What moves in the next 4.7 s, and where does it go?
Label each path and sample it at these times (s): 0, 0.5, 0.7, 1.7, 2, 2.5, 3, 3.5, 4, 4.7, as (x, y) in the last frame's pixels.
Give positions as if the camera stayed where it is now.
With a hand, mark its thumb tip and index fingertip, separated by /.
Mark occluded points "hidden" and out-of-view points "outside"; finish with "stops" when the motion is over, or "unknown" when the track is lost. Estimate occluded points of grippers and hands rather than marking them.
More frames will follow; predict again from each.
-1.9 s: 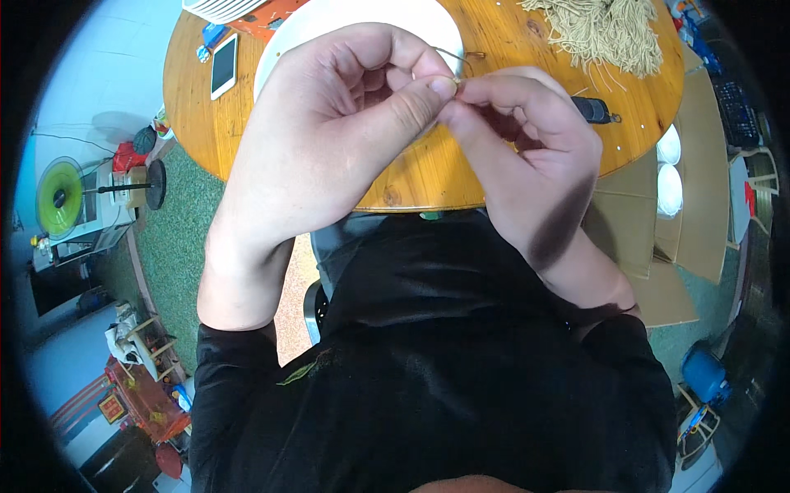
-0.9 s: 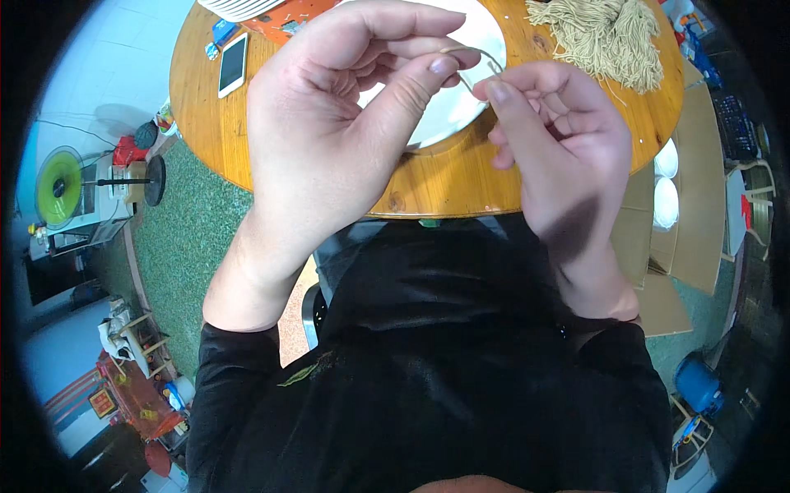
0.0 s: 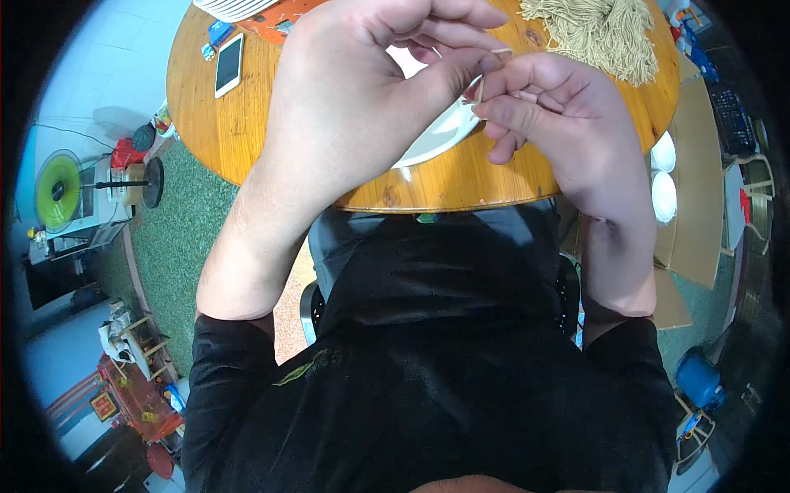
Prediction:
orange paper bucket with white interior: (413, 80) (421, 107) (411, 97) (386, 93) (386, 87) (384, 102) (388, 112) (391, 112) (393, 105) (405, 79)
piece of tan twine: (491, 64) (501, 86) (504, 86) (503, 99) (502, 93) (503, 116) (501, 126) (509, 128) (491, 120) (509, 144)
left hand: (484, 59)/(499, 18) (475, 72)/(486, 11) (477, 113)/(497, 51) (472, 110)/(476, 69) (469, 111)/(474, 76) (479, 116)/(487, 84) (473, 120)/(491, 84) (478, 129)/(490, 98) (460, 112)/(482, 70) (463, 164)/(484, 129)
right hand: (485, 104)/(476, 99) (494, 98)/(478, 98) (500, 97)/(481, 91) (497, 117)/(505, 111) (495, 113)/(506, 105) (490, 119)/(501, 116) (485, 130)/(496, 130) (489, 132)/(499, 127) (492, 130)/(506, 118) (497, 153)/(506, 142)

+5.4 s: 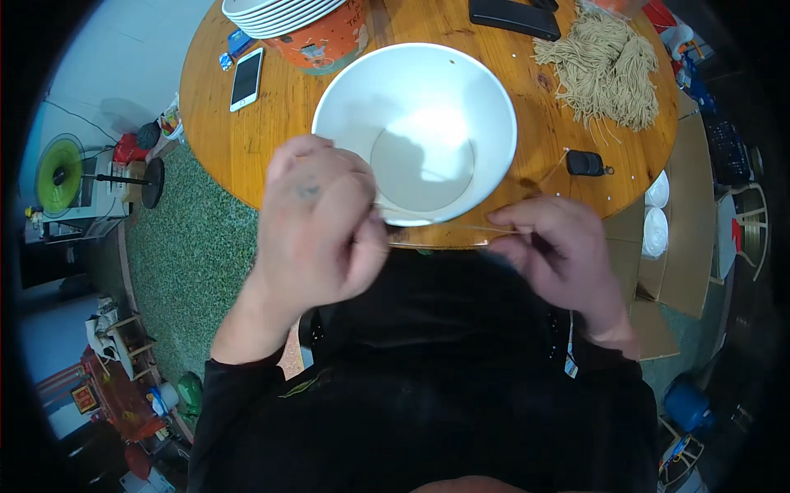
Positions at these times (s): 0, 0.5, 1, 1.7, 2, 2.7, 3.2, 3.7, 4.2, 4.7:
orange paper bucket with white interior: (415, 133) (364, 153) (357, 126) (354, 126) (356, 132) (356, 132) (376, 138) (376, 141) (371, 133) (359, 150)
piece of tan twine: (463, 227) (431, 186) (449, 114) (456, 119) (464, 104) (447, 103) (456, 114) (457, 118) (456, 117) (448, 106)
left hand: (368, 213)/(370, 200) (266, 125)/(265, 106) (390, 213)/(389, 187) (416, 232)/(440, 204) (395, 245)/(419, 224) (399, 233)/(410, 209) (378, 149)/(393, 132) (381, 152)/(396, 136) (389, 176)/(399, 165) (403, 175)/(400, 159)
right hand: (498, 247)/(506, 224) (539, 291)/(532, 282) (576, 155)/(533, 125) (537, 172)/(495, 157) (508, 176)/(503, 135) (446, 225)/(455, 219) (429, 195)/(441, 192) (423, 191)/(433, 193) (418, 190)/(428, 189) (460, 173)/(465, 151)

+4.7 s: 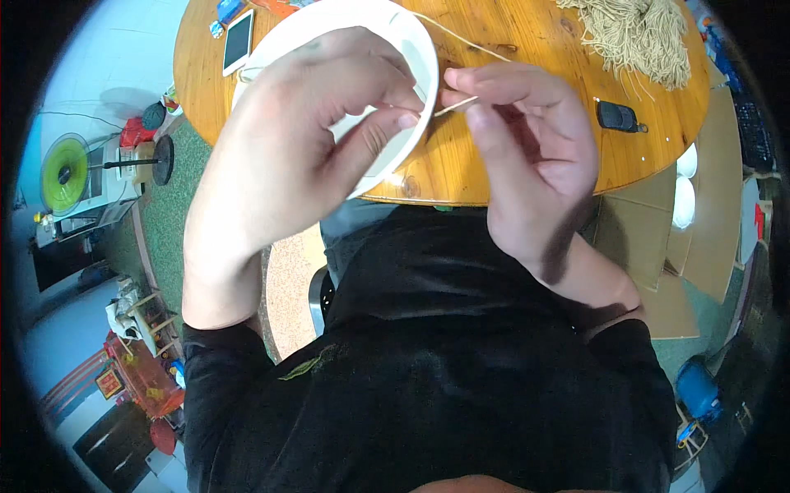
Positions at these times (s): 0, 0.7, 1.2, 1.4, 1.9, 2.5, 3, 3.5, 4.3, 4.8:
orange paper bucket with white interior: (346, 92) (354, 97) (360, 99) (360, 106) (359, 107) (373, 112) (369, 106) (358, 111) (372, 118) (370, 114)
piece of tan twine: (451, 33) (308, 57) (466, 47) (473, 74) (454, 106) (434, 109) (474, 119) (417, 97) (448, 107) (430, 81)
left hand: (401, 117)/(396, 100) (450, 123)/(432, 118) (447, 103)/(437, 102) (444, 102)/(436, 93) (430, 101)/(429, 104) (452, 147)/(471, 53) (441, 125)/(457, 107) (443, 131)/(438, 129) (446, 90)/(423, 92) (395, 39)/(401, 61)
right hand: (472, 113)/(476, 85) (505, 121)/(510, 146) (544, 83)/(525, 96) (518, 89)/(509, 77) (494, 113)/(487, 72) (464, 112)/(482, 92) (481, 134)/(496, 104) (488, 120)/(501, 119) (479, 140)/(492, 139) (474, 151)/(474, 147)

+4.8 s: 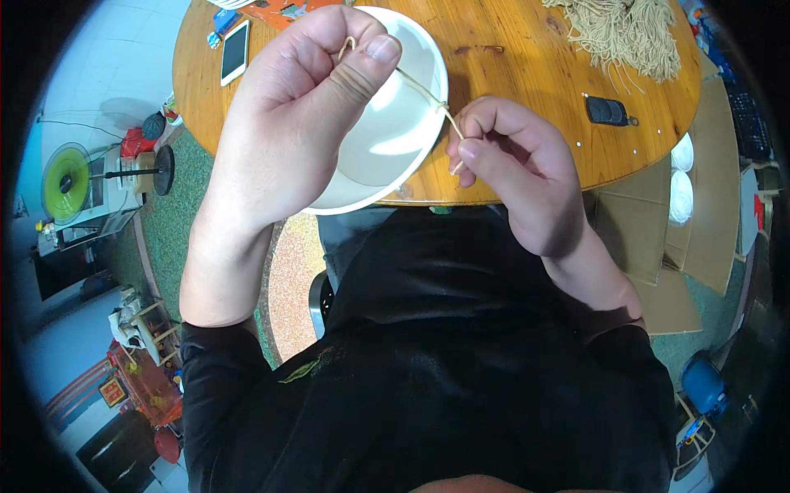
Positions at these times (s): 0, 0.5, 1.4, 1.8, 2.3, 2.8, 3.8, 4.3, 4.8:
orange paper bucket with white interior: (358, 117) (364, 114) (360, 115) (371, 113) (377, 106) (378, 104) (390, 128) (380, 114) (378, 110)
piece of tan twine: (413, 84) (417, 79) (402, 77) (434, 114) (456, 95) (484, 117) (486, 135) (521, 115) (515, 109)
left hand: (377, 46)/(384, 66) (373, 33)/(400, 54) (352, 6)/(400, 28) (419, 53)/(416, 76) (434, 62)/(411, 69) (435, 91)/(412, 67) (500, 112)/(503, 68) (477, 142)/(492, 108) (480, 139)/(499, 111)
right hand: (460, 149)/(460, 145) (462, 140)/(453, 142) (456, 151)/(459, 159) (500, 163)/(506, 164) (491, 157)/(487, 140) (505, 101)/(480, 59) (490, 139)/(477, 126) (517, 139)/(502, 135) (531, 132)/(524, 114)

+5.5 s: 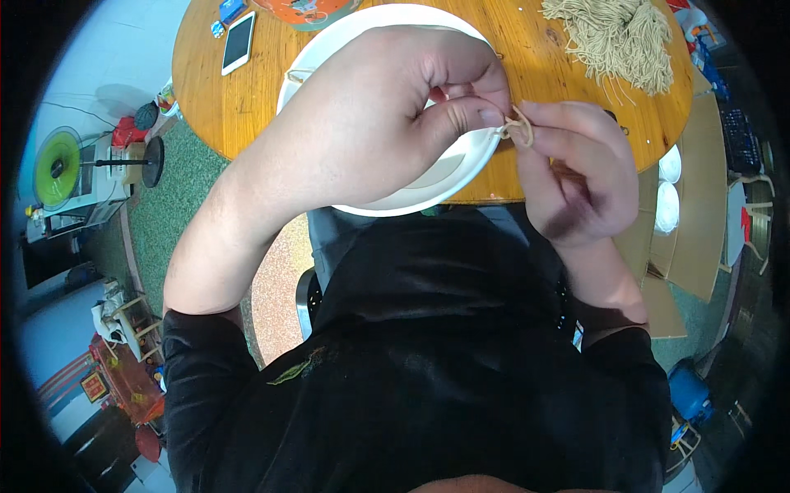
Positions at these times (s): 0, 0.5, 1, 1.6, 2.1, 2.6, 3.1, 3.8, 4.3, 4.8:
orange paper bucket with white interior: (390, 108) (394, 106) (386, 106) (541, 13) hidden hidden hidden hidden hidden hidden
piece of tan twine: (518, 127) (516, 98) (464, 191) (414, 6) hidden hidden hidden hidden hidden hidden
left hand: (480, 123)/(485, 110) (446, 157)/(472, 149) (462, 240)/(481, 66) (438, 116)/(387, 30) (419, 113)/(394, 65) (418, 110)/(396, 66) (417, 107)/(396, 70) outside (319, 4)/outside (315, 4)/outside
right hand: (509, 137)/(529, 128) (525, 116)/(536, 105) (480, 219)/(497, 206) (605, 82)/(628, 15) unknown

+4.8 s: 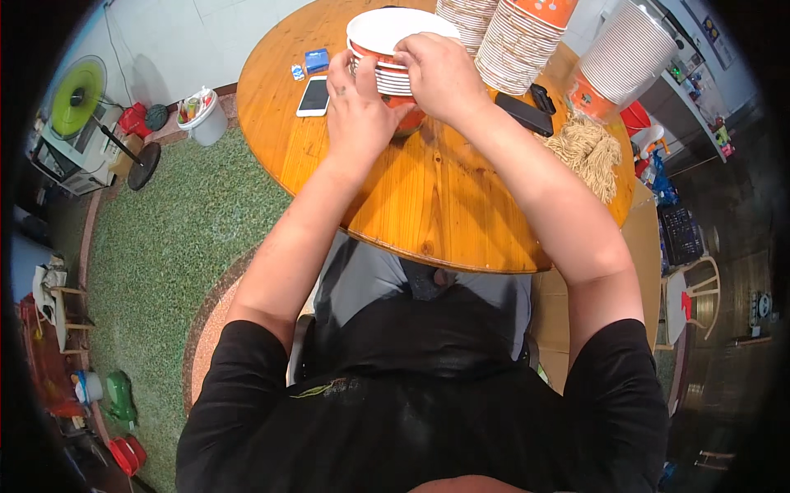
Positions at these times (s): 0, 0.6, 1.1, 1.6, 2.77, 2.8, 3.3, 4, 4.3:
orange paper bucket with white interior: (401, 35) (491, 135) (466, 134) (456, 130) (457, 136) (457, 136) (457, 136) (461, 146) (457, 148)
piece of tan twine: hidden hidden hidden hidden hidden hidden (563, 186) (521, 192) (520, 195)
left hand: (407, 103)/(374, 57) (404, 83)/(366, 30) (450, 182)/(457, 154) (458, 180)/(468, 156) (459, 247)/(460, 227) (459, 247)/(459, 227) (430, 170)/(440, 132) (450, 203)/(471, 168) (450, 217)/(469, 197)
right hand: (404, 51)/(403, 52) (536, 147)/(534, 143) (533, 164)/(529, 147) (558, 182)/(559, 178) (560, 199)/(557, 192) (560, 199)/(558, 193) (566, 185)/(567, 183) (483, 223)/(493, 215) (478, 232)/(489, 220)

